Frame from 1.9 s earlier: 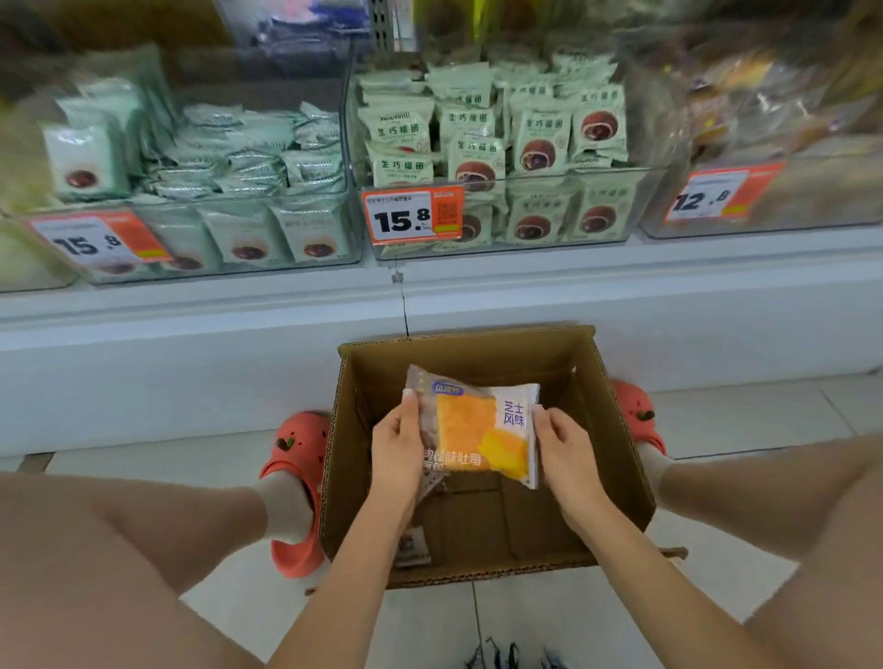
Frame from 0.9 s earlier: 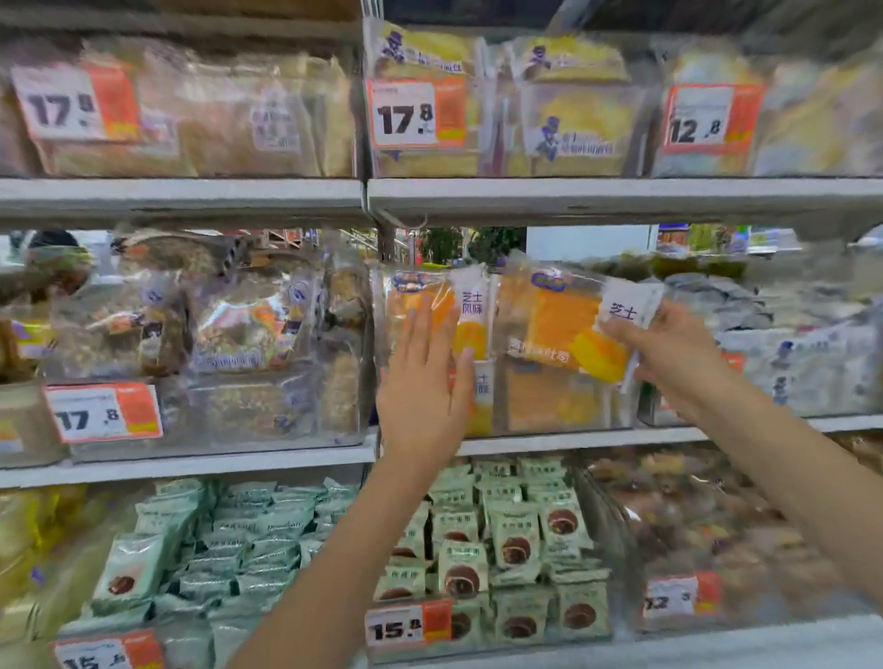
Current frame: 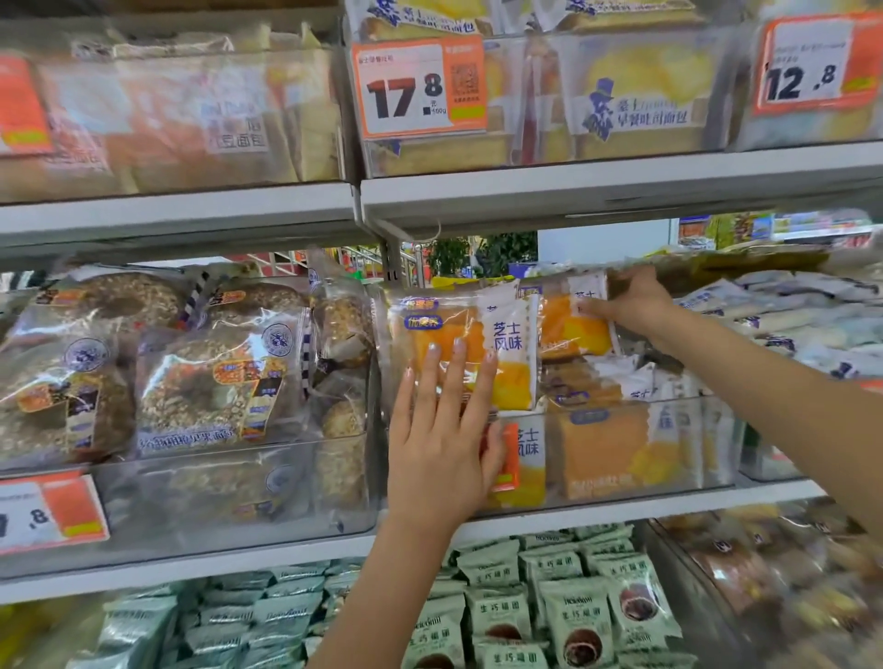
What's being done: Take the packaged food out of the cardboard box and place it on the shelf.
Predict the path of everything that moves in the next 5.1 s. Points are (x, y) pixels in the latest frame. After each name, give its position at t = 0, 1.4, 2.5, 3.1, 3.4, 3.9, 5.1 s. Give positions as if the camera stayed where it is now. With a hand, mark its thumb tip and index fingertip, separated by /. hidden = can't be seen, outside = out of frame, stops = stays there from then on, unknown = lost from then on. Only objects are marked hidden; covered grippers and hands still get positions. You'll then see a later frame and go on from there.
orange cheese toast packet: hidden outside outside (708, 312) (583, 309) (582, 323) hidden
left hand: (493, 409)/(480, 353) outside outside (513, 382)/(492, 342) (501, 379)/(481, 326) (501, 388)/(482, 333) outside
right hand: (576, 300)/(621, 279) outside outside (712, 284)/(718, 271) (582, 287)/(609, 270) (602, 303)/(644, 280) outside

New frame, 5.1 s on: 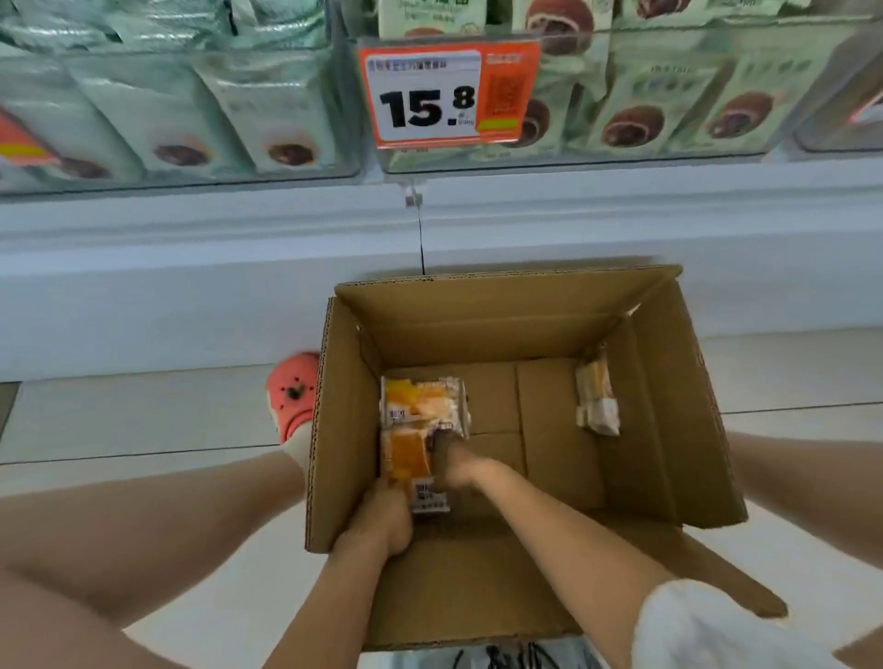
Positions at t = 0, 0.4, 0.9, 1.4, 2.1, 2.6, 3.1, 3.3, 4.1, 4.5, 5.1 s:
orange cheese toast packet: (414, 466) (407, 472) (478, 458) (489, 398) outside hidden hidden hidden hidden hidden hidden
orange cheese toast packet: (424, 403) (424, 403) (424, 403) (424, 403) (424, 403) (424, 403) (424, 403) (424, 403) (424, 403) (429, 400) (441, 413)
left hand: (406, 506)/(412, 481) (406, 496)/(395, 458) (421, 402)/(439, 415) (410, 370)/(439, 407) unknown
right hand: (432, 482)/(432, 460) (410, 477)/(415, 466) (487, 441)/(475, 422) (575, 372)/(542, 376) unknown

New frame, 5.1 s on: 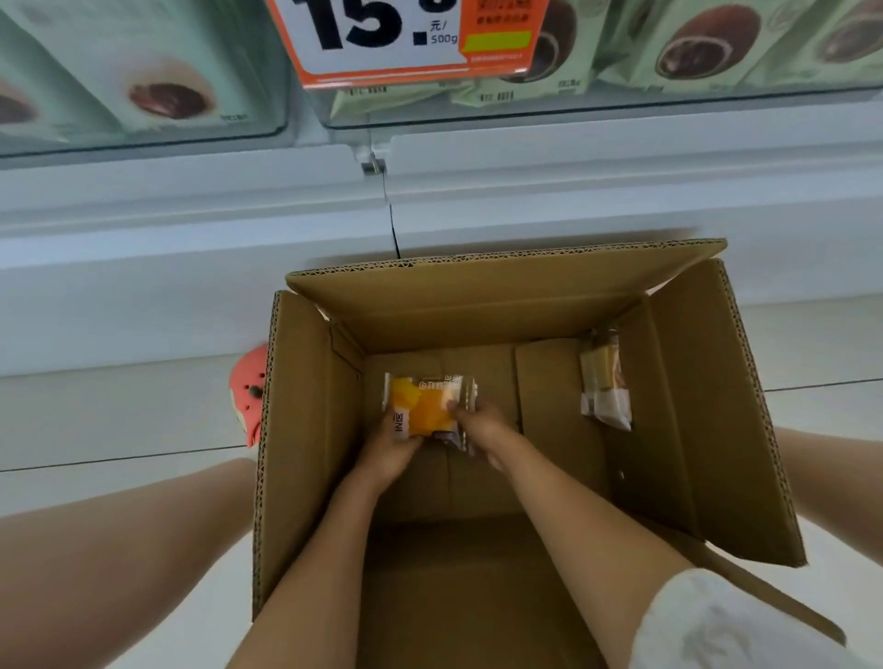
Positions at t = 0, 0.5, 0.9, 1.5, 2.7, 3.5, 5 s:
orange cheese toast packet: (429, 408) (478, 427) (706, 619) hidden hidden hidden hidden
left hand: (425, 431)/(409, 402) (412, 389)/(429, 394) (476, 411)/(508, 417) (456, 425)/(476, 379) unknown
right hand: (448, 402)/(452, 405) (514, 382)/(505, 380) (569, 386)/(556, 359) (613, 420)/(554, 421) unknown

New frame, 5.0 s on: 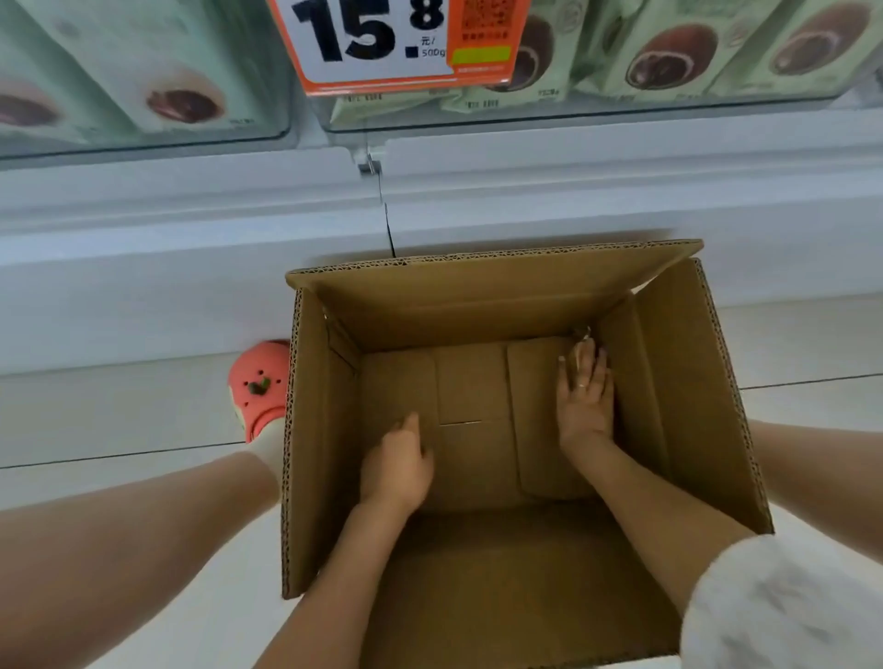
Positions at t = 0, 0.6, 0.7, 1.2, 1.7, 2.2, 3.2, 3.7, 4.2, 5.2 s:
orange cheese toast packet: (585, 361) (544, 376) (545, 375) (475, 403) (550, 389) (552, 460) (476, 392) (478, 397) (629, 294) hidden
left hand: (424, 441)/(413, 399) (438, 440)/(427, 403) (442, 444)/(431, 405) (437, 377)/(421, 386) (476, 388)/(495, 361) (408, 383)/(449, 386) (445, 384)/(461, 368) (453, 382)/(457, 366) (603, 244)/(587, 196) unknown
right hand: (570, 420)/(569, 350) (509, 398)/(575, 361) (502, 405)/(566, 361) (473, 455)/(495, 348) (655, 372)/(627, 358) (668, 404)/(642, 419) (642, 397)/(579, 391) (622, 384)/(585, 393) (737, 211)/(714, 169) unknown

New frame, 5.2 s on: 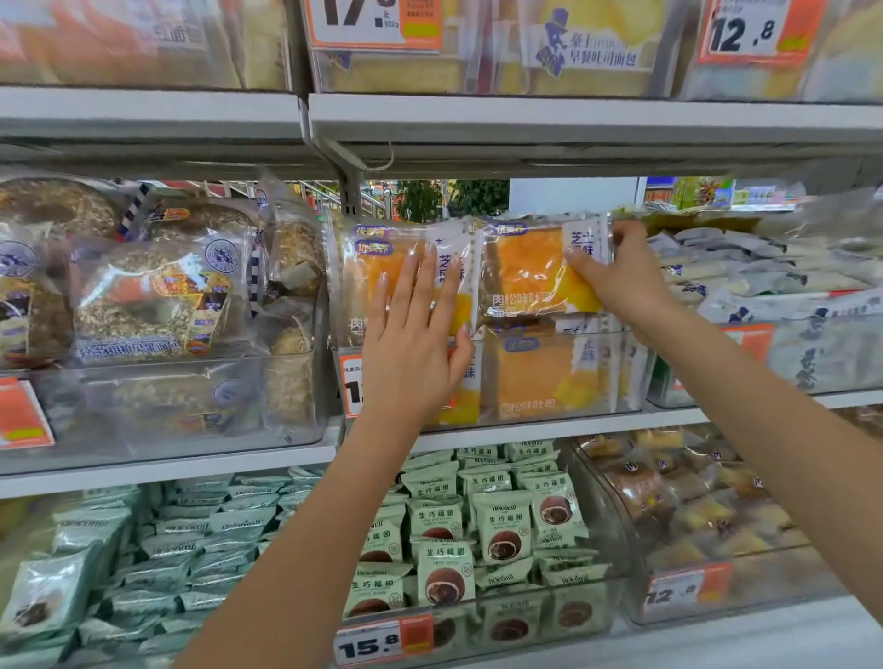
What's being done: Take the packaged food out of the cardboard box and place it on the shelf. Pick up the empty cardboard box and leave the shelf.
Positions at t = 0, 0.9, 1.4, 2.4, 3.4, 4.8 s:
left hand: (457, 318)/(446, 262) (477, 319)/(464, 262) (463, 310)/(442, 252) outside unknown
right hand: (565, 245)/(607, 223) (493, 295)/(496, 236) (468, 295)/(485, 240) outside outside unknown

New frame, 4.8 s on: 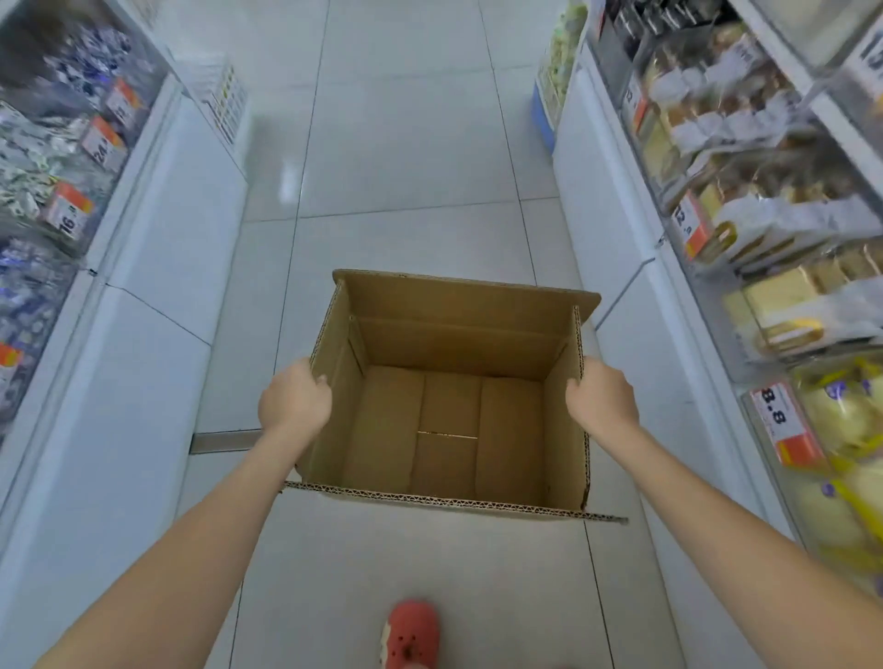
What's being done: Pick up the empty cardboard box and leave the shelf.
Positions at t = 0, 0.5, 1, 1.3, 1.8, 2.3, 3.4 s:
brown cardboard box: (453, 397) (256, 229) (254, 8) outside outside outside outside
left hand: (317, 371)/(312, 375) outside outside/(34, 17) outside outside outside outside
right hand: (581, 377)/(577, 379) (552, 193)/(566, 207) outside outside outside outside outside

